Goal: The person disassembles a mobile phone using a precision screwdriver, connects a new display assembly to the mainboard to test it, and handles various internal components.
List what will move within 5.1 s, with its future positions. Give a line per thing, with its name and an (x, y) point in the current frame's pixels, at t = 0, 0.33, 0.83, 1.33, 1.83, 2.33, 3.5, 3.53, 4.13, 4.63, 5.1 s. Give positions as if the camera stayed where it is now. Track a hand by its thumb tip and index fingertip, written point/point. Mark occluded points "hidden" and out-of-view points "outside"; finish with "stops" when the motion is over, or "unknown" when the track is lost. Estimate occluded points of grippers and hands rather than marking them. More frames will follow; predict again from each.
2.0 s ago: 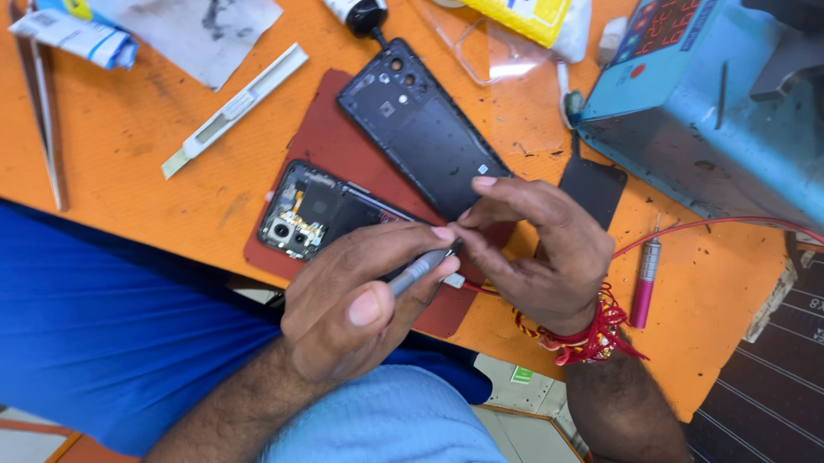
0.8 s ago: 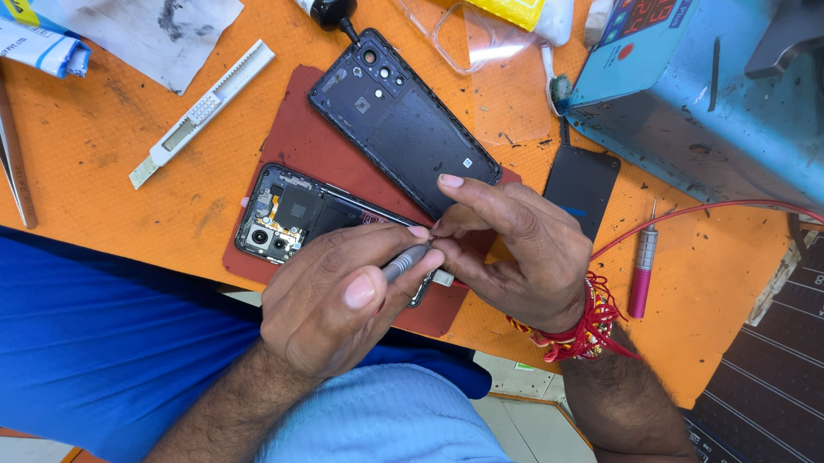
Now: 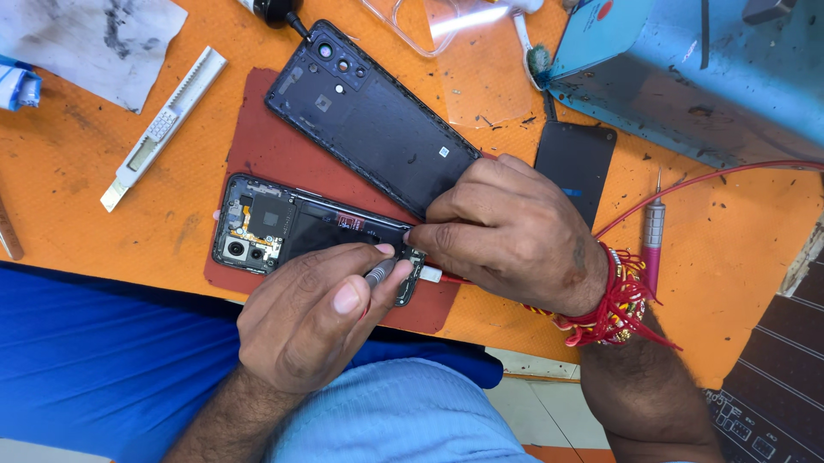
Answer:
grey precision screwdriver with red cap: (379, 273) (392, 274) (406, 268) (425, 295) (408, 272) (424, 285) (410, 272) (408, 270) (425, 287) (419, 282) (414, 280)
left hand: (407, 266)/(365, 261) (413, 278)/(398, 284) (415, 283)/(438, 277) (423, 301)/(463, 310) (432, 286)/(443, 269) (418, 306)/(449, 310) (433, 299)/(436, 281) (434, 290)/(433, 269) (438, 307)/(459, 299) (445, 348)/(460, 297) (446, 373)/(449, 289)
right hand: (427, 256)/(416, 238) (432, 254)/(417, 237) (429, 254)/(415, 234) (432, 259)/(412, 234) (430, 259)/(418, 234) (429, 256)/(421, 227) (434, 261)/(419, 238) (435, 262)/(414, 235) (429, 253)/(415, 226) (411, 287)/(401, 265) (409, 294)/(398, 264)

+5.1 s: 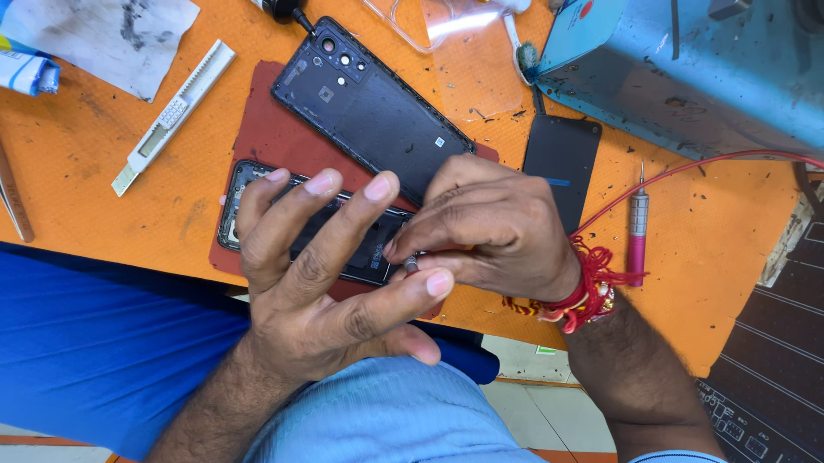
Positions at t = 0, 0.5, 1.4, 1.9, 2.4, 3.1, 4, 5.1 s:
grey precision screwdriver with red cap: (412, 265) (420, 278) (421, 278) (419, 276) (406, 288) (194, 179) (189, 162) (183, 150)
red charging cable: (676, 170) (676, 170) (676, 170) (676, 170) (676, 170) (623, 257) (664, 200) (664, 200)
left hand: (442, 355)/(446, 272) (454, 367)/(459, 287) (459, 365)/(461, 289) (458, 358)/(464, 286) (422, 290)/(448, 305) (183, 205)/(164, 228) (192, 206)/(176, 195) (199, 205)/(186, 194)
right hand: (407, 279)/(396, 249) (405, 288)/(387, 264) (415, 285)/(400, 256) (410, 280)/(409, 247) (416, 287)/(396, 243) (483, 328)/(503, 307) (540, 307)/(563, 306) (536, 433)/(563, 382)

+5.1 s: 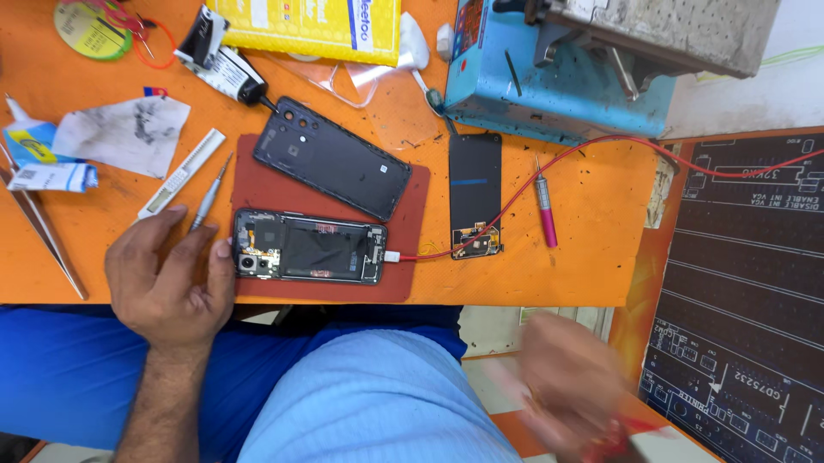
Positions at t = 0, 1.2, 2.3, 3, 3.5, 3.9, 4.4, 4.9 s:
opened smartphone with new display: (310, 248) (292, 264) (342, 251) (356, 254) stops
left hand: (222, 240)/(210, 234) (212, 275)/(174, 250) (304, 275)/(312, 249) (313, 276)/(324, 255) (315, 274)/(327, 255) (311, 273)/(323, 255) (313, 271)/(325, 256) (319, 272)/(323, 254)
right hand: (476, 346)/(487, 310) (334, 296)/(311, 234) (373, 268)/(355, 253) (407, 254)/(402, 225) (408, 256)/(400, 228) (406, 261)/(400, 232) (406, 262)/(400, 233) (423, 236)/(386, 224)

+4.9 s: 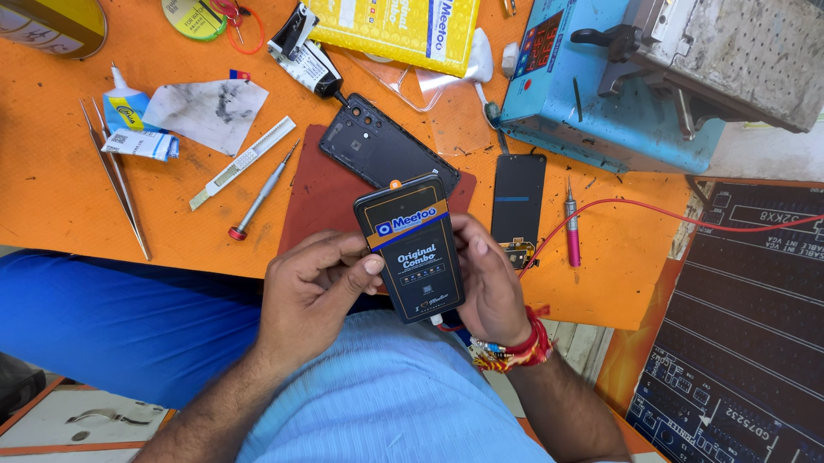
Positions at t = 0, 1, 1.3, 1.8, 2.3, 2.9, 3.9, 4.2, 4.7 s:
opened smartphone with new display: (411, 250) (424, 237) (424, 238) (427, 240) (433, 233) (432, 239) stops
left hand: (372, 263)/(376, 246) (434, 331)/(423, 279) (436, 346)/(419, 278) (435, 357)/(412, 277) (441, 381)/(421, 297) (440, 396)/(419, 307) (441, 370)/(413, 279) (461, 369)/(434, 280) (457, 380)/(429, 287)
right hand: (476, 239)/(436, 223) (480, 212)/(399, 205) (483, 215)/(401, 205) (488, 219)/(400, 211) (493, 210)/(386, 216) (494, 218)/(387, 224) (495, 224)/(402, 219) stops

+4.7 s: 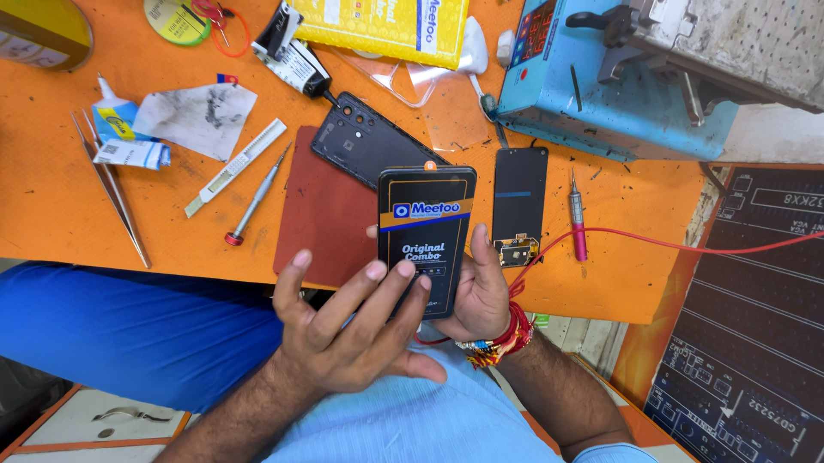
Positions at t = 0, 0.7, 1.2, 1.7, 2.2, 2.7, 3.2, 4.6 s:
opened smartphone with new display: (424, 242) (424, 237) (442, 226) (438, 230) (433, 242) (432, 241) (429, 242) (416, 249)
left hand: (452, 379)/(421, 285) (444, 378)/(409, 291) (453, 377)/(440, 293) (463, 374)/(444, 276) (435, 336)/(403, 209) (434, 336)/(393, 205) (441, 347)/(414, 213) (352, 359)/(328, 218)
right hand: (490, 222)/(394, 222) (491, 215)/(374, 223) (511, 212)/(392, 204) (505, 217)/(391, 209) (498, 227)/(408, 214) (495, 224)/(401, 221) (487, 230)/(413, 213) (476, 229)/(371, 238)

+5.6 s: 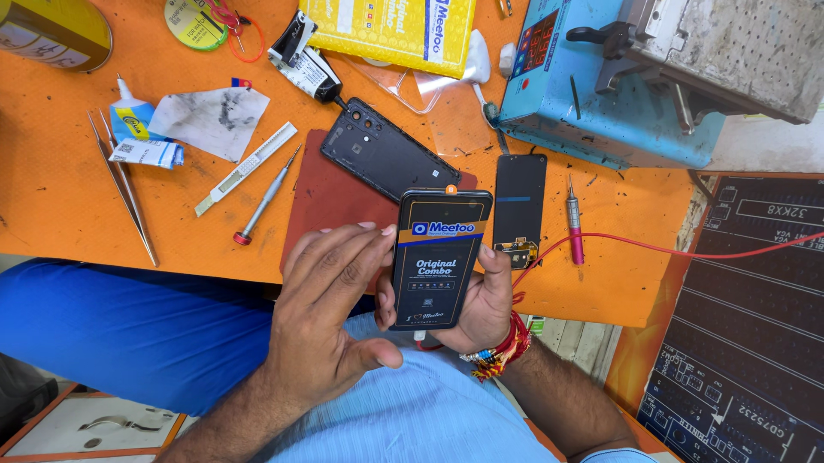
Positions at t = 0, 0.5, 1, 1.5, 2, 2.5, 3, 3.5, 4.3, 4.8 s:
opened smartphone with new display: (436, 258) (405, 253) (381, 257) (388, 256) (406, 187) (426, 180) (428, 177) (428, 180) (479, 176) (462, 253)
black phone back cover: (389, 156) (389, 156) (389, 156) (377, 157) (554, 178) (505, 272) (464, 283) (394, 266) (376, 281) (376, 281)
left hand: (407, 366)/(385, 235) (356, 306)/(338, 231) (375, 268)/(379, 253) (377, 266)/(381, 254) (394, 200)/(387, 184) (410, 187)/(387, 155) (387, 175)/(368, 144) (397, 177)/(379, 145) (412, 219)/(393, 161) (403, 277)/(401, 246)
right hand: (494, 241)/(393, 243) (414, 296)/(381, 267) (389, 289)/(398, 211) (398, 208)/(419, 132) (531, 235)/(594, 163) (504, 326)/(522, 244) (466, 327)/(477, 255) (406, 303)/(410, 235) (468, 222)/(470, 146) (526, 235)/(419, 235)

